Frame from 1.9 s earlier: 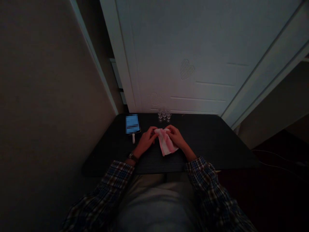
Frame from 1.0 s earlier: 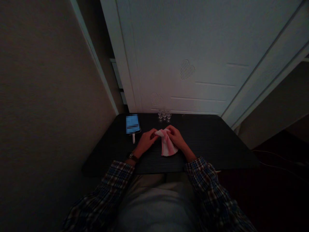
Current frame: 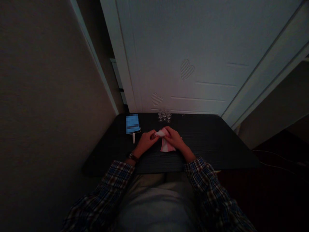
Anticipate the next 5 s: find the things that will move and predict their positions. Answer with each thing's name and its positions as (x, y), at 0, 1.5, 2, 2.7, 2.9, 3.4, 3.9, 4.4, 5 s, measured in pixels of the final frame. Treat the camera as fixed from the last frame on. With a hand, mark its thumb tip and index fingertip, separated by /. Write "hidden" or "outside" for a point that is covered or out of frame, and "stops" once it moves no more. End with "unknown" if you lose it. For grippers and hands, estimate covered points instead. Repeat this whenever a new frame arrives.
pink and white striped cloth: (167, 141) (162, 142) (161, 143) (156, 150) (155, 150) (156, 150) (156, 150) (159, 150) (159, 146)
left hand: (160, 137)/(157, 138) (155, 131)/(155, 131) (155, 132)/(154, 131) (159, 135)/(160, 134) (160, 135)/(160, 136) (159, 135)/(159, 135) (159, 137)/(159, 136) (163, 142)/(163, 134) (162, 139)/(163, 132)
right hand: (163, 137)/(163, 129) (163, 136)/(161, 132) (163, 136)/(160, 134) (163, 135)/(160, 134) (163, 135)/(159, 134) (162, 135)/(161, 135) (162, 136)/(162, 135) (165, 131)/(167, 135) (167, 129)/(168, 135)

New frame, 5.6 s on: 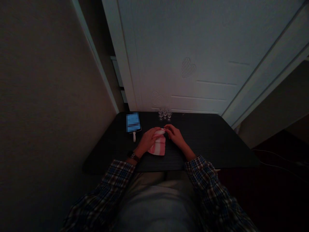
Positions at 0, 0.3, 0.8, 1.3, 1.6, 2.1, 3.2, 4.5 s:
small clear stemmed shot glass: (164, 131) (165, 131) (165, 131) (163, 131) (163, 131) (165, 131) (167, 131) (175, 127)
left hand: (160, 135)/(162, 130) (160, 135)/(162, 130) (160, 135)/(162, 130) (158, 134)/(161, 129) (158, 134)/(161, 129) (160, 135)/(163, 130) (160, 135)/(164, 131) (153, 134)/(157, 129)
right hand: (167, 130)/(164, 128) (167, 130)/(166, 131) (167, 129)/(166, 134) (165, 132)/(163, 129) (165, 130)/(164, 130) (168, 128)/(167, 130) (170, 126)/(170, 132) (181, 121)/(180, 125)

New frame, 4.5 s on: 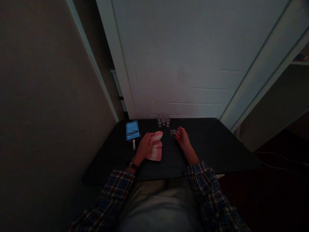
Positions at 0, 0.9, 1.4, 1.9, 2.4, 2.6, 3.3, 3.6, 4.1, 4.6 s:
small clear stemmed shot glass: (174, 133) (160, 136) (159, 138) (158, 136) (158, 136) (159, 137) (158, 136) (158, 136) (160, 137) (160, 138)
right hand: (180, 127)/(179, 131) (163, 139)/(162, 136) (162, 141)/(161, 139) (162, 141)/(162, 135) (163, 139)/(163, 135) (165, 135)/(163, 136) (163, 137)/(163, 138) (163, 137)/(162, 135) (164, 135)/(164, 140) (164, 136)/(164, 140)

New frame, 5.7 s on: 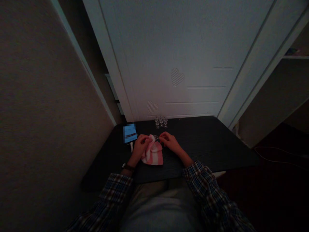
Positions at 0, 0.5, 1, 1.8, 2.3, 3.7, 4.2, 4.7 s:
pink and white striped cloth: (153, 151) (153, 152) (154, 151) (157, 153) (155, 153) (154, 150) (157, 146) (157, 144)

